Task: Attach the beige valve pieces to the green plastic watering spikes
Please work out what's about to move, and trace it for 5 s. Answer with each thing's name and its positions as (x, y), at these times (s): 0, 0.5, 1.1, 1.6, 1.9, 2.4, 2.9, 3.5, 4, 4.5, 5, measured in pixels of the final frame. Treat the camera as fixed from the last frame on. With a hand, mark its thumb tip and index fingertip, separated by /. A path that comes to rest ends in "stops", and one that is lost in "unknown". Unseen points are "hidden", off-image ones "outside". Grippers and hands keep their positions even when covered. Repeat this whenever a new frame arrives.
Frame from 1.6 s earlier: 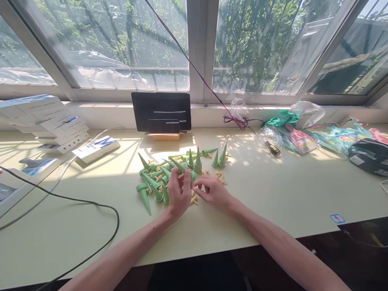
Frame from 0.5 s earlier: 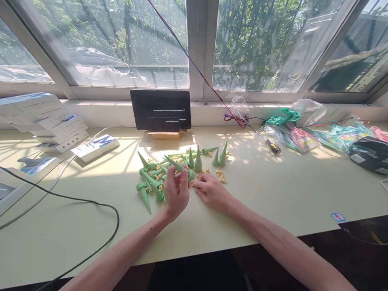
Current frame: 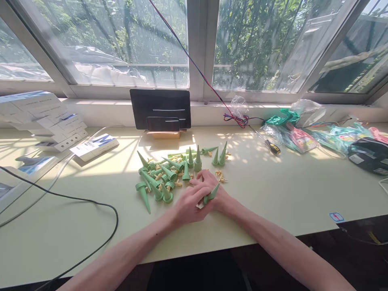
green plastic watering spike: (211, 195) (212, 193) (197, 171) (187, 166) (187, 165) (187, 165) (188, 165) stops
left hand: (213, 198)/(213, 197) (214, 197)/(213, 199) (202, 178)/(202, 178) (192, 171)/(193, 172) (192, 171)/(194, 172) (193, 171)/(194, 172) (194, 171)/(195, 173) (196, 172)/(196, 174) (195, 171)/(197, 173) (194, 169)/(196, 166) (196, 170)/(196, 171)
right hand: (195, 192)/(194, 192) (201, 188)/(196, 183) (209, 178)/(205, 178) (208, 184)/(208, 185) (208, 186)/(210, 187) (209, 183)/(214, 186) (209, 179)/(212, 184) (207, 184)/(211, 187) (205, 174)/(208, 176) stops

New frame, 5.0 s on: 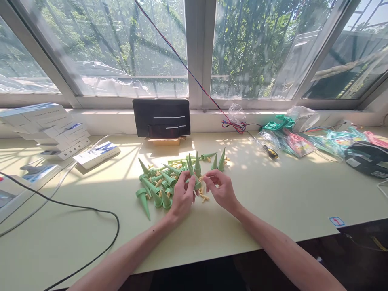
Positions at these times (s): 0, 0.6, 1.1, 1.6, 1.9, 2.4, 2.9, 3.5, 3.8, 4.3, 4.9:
green plastic watering spike: (190, 169) (191, 171) (191, 173) (191, 174) (191, 174) (192, 174) (192, 176) (193, 176) (196, 176) (195, 176) (202, 183)
left hand: (196, 176)/(196, 177) (199, 178)/(194, 182) (199, 178)/(193, 181) (199, 179)/(193, 182) (199, 179)/(193, 183) (199, 179)/(196, 180) (200, 180)/(198, 175) (198, 181)/(198, 172) (199, 181)/(200, 172) (198, 181)/(201, 174) (205, 187)/(207, 179)
right hand: (205, 178)/(206, 180) (205, 177)/(207, 180) (204, 177)/(208, 182) (204, 178)/(209, 185) (204, 179)/(209, 185) (204, 178)/(207, 183) (208, 176)/(208, 182) (205, 182)/(207, 192) (206, 179)/(206, 185) (204, 181)/(203, 183) (218, 178)/(215, 182)

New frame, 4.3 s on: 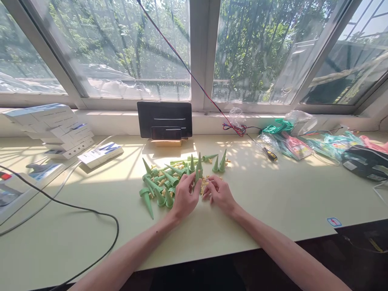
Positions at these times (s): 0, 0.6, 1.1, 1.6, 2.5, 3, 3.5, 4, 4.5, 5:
green plastic watering spike: (197, 176) (204, 184) (207, 192) stops
left hand: (200, 181)/(203, 174) (207, 187)/(209, 180) (210, 193)/(216, 189) (207, 194)/(212, 187) (208, 194)/(213, 191) (208, 195)/(213, 191) (208, 194)/(213, 192) (208, 194)/(212, 191) stops
right hand: (206, 181)/(205, 184) (220, 179)/(216, 182) (213, 184)/(214, 187) (215, 181)/(216, 185) (211, 188)/(211, 193) (210, 189)/(212, 196) (210, 189)/(215, 198) (211, 189)/(216, 199) stops

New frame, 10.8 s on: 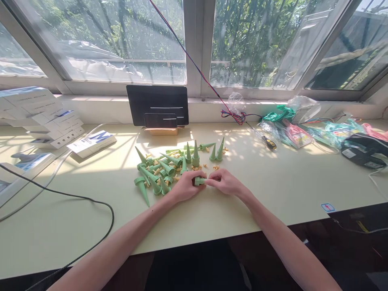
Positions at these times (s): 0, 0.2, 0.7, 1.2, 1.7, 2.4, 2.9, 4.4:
green plastic watering spike: (201, 181) (201, 180) (201, 180) (201, 181) (201, 181) (202, 182) (201, 173) (202, 181)
right hand: (205, 181)/(218, 187) (205, 181)/(218, 186) (205, 180)/(218, 186) (205, 181)/(217, 186) (205, 181)/(217, 187) (206, 180)/(213, 186) (202, 164)/(208, 167) (207, 178)/(214, 186)

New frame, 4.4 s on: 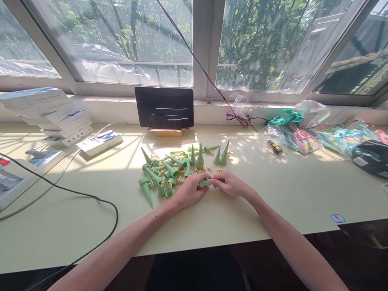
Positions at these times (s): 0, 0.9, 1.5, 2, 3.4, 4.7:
green plastic watering spike: (206, 184) (205, 183) (205, 184) (206, 183) (205, 167) (205, 174)
left hand: (208, 187)/(213, 182) (208, 186)/(211, 183) (208, 187)/(211, 184) (208, 187)/(211, 184) (203, 166)/(205, 175) (212, 184)/(212, 173)
right hand: (211, 181)/(218, 189) (211, 183)/(224, 186) (211, 184)/(223, 186) (211, 183)/(224, 186) (207, 177)/(208, 183) (208, 176)/(210, 181)

